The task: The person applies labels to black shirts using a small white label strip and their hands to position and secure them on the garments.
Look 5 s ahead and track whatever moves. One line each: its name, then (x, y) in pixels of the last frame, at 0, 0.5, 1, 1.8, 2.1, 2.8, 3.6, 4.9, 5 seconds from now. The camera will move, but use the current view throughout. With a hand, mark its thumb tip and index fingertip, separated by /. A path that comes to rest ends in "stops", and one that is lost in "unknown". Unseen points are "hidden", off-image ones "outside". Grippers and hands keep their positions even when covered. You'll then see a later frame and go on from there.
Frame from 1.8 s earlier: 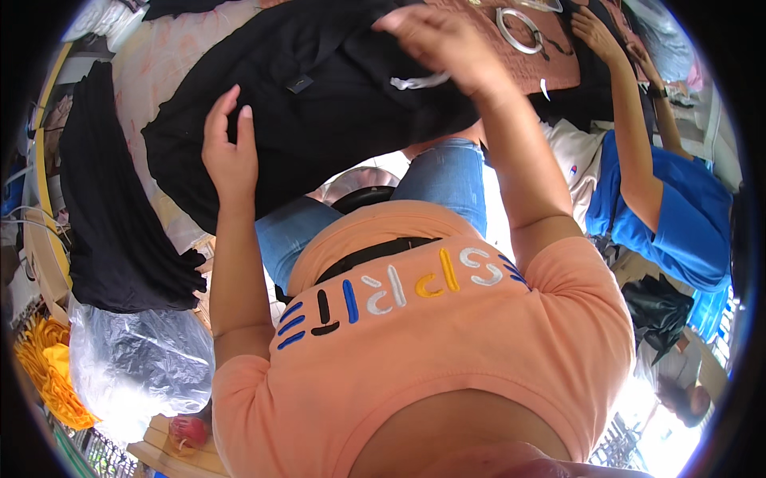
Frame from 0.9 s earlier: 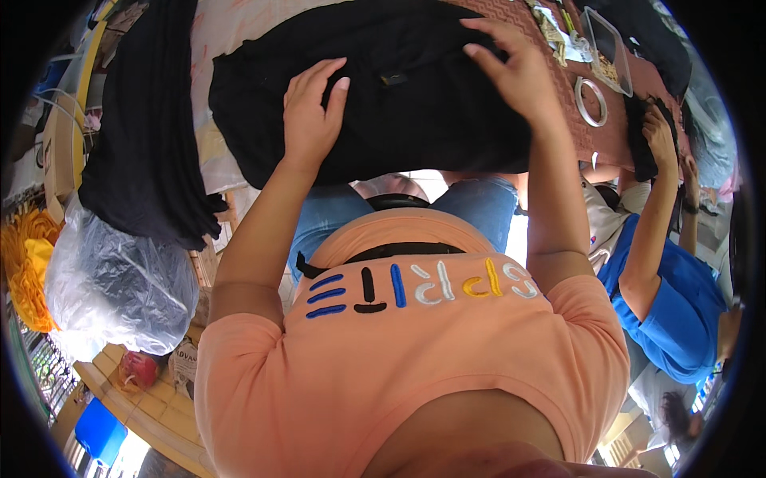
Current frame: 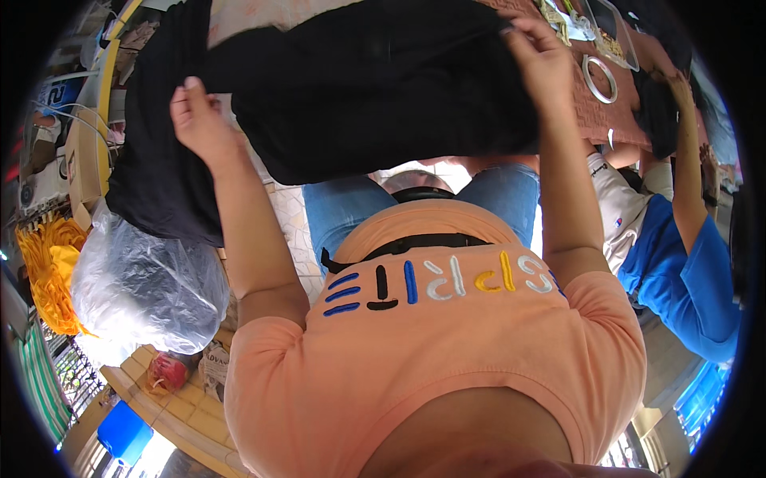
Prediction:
black shirt with yellow neck label: (383, 90) (387, 70) (420, 16) outside (362, 7) (360, 0) (392, 47) (372, 62) (375, 60)
left hand: (195, 80)/(196, 82) (87, 127)/(97, 110) outside (337, 49)/(329, 49) (338, 60)/(330, 60) (337, 59)/(330, 60) (314, 54)/(310, 47) (439, 92)/(435, 91) (439, 93)/(436, 90)
right hand: (507, 32)/(509, 25) (628, 72)/(619, 61) unknown

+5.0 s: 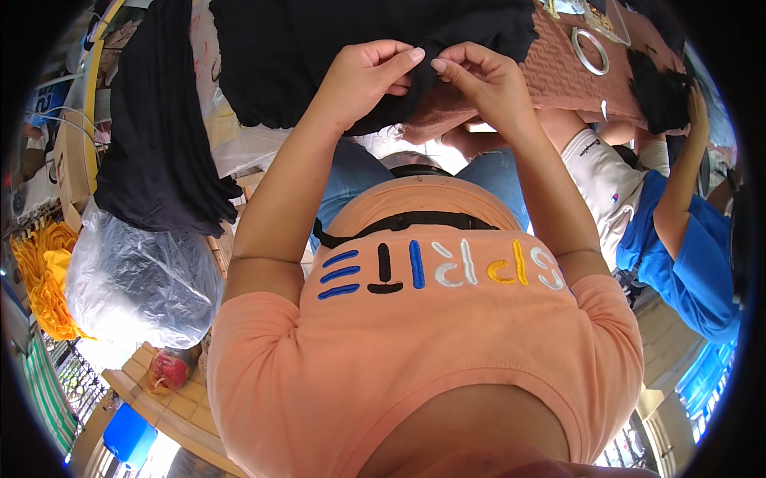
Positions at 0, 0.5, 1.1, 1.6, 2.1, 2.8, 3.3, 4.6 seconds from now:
black shirt with yellow neck label: (359, 33) (353, 33) (349, 31) (359, 32) (354, 26) outside outside (412, 62)
left hand: (425, 61)/(422, 60) (424, 60)/(423, 58) (425, 62)/(423, 48) (409, 69)/(408, 53) (441, 63)/(437, 33) (717, 354)/(685, 329) (112, 19)/(106, 25) (417, 32)/(400, 22)
right hand: (436, 68)/(439, 65) (428, 75)/(440, 67) (444, 66)/(448, 65) (470, 83)/(471, 73) (477, 42)/(480, 42) (552, 19)/(527, 5) outside (503, 25)/(502, 15)

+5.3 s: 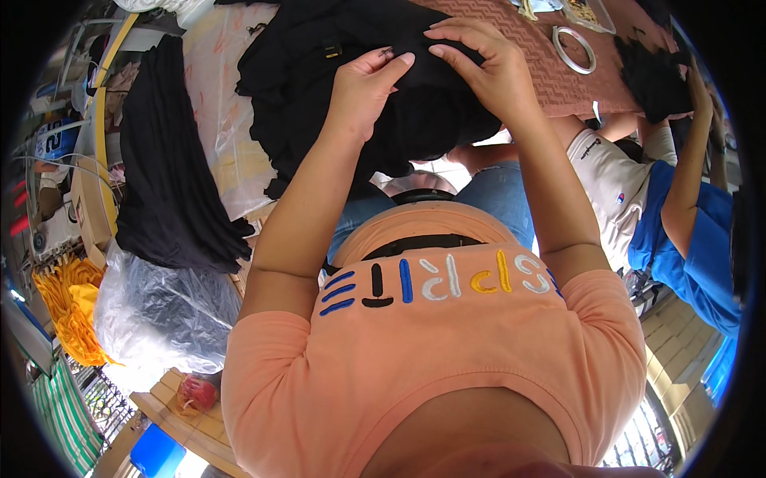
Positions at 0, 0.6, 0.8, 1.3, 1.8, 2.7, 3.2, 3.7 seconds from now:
black shirt with yellow neck label: (401, 102) (378, 93) (370, 93) (376, 98) (373, 103) (351, 80) (337, 85) (355, 103)
left hand: (412, 58)/(404, 57) (275, 60)/(278, 46) (268, 75)/(270, 63) (309, 117)/(312, 106) (311, 116)/(310, 102) (61, 121)/(64, 94) unknown
right hand: (436, 52)/(431, 32) (490, 24)/(495, 19) (474, 34)/(478, 30) stops

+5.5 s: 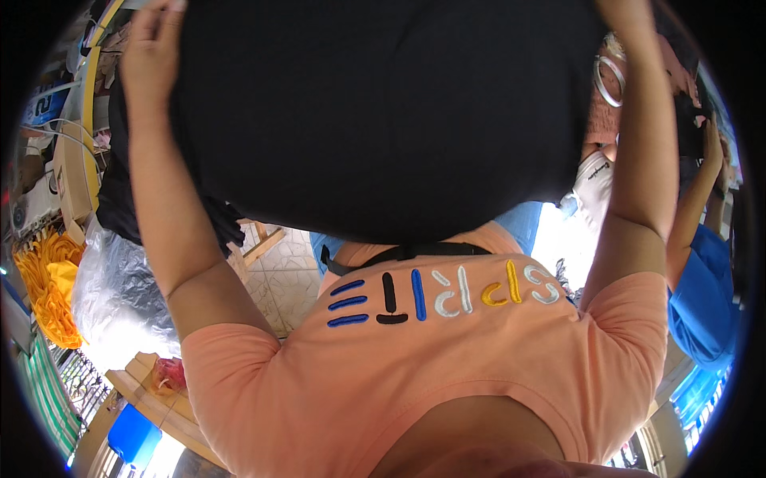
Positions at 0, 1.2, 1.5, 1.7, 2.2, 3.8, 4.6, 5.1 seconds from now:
black shirt with yellow neck label: (389, 114) (401, 87) (405, 90) (408, 89) (405, 88) (421, 93) (391, 84) (380, 93)
left hand: (178, 2)/outside (292, 31)/(276, 26) (289, 46)/(282, 37) (309, 54)/(297, 45) (268, 33)/(264, 36) outside (246, 18)/(237, 19) unknown

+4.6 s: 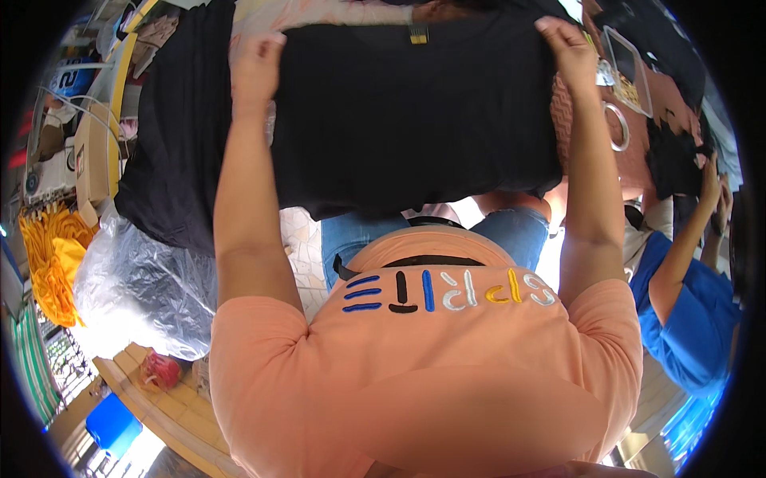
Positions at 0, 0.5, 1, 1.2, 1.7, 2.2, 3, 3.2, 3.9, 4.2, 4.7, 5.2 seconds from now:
black shirt with yellow neck label: (413, 119) (403, 129) (391, 141) (407, 108) (415, 114) (428, 112) (434, 137) (428, 130) (425, 119) (424, 117) (419, 111) (417, 110)

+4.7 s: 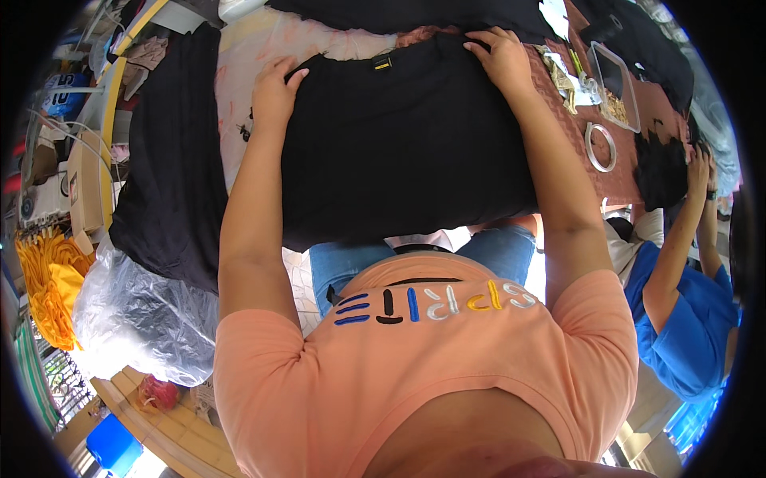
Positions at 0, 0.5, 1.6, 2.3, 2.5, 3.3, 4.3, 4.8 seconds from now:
black shirt with yellow neck label: (401, 143) (399, 143) (441, 290) (395, 158) (392, 143) (409, 152) (377, 151) (392, 148)

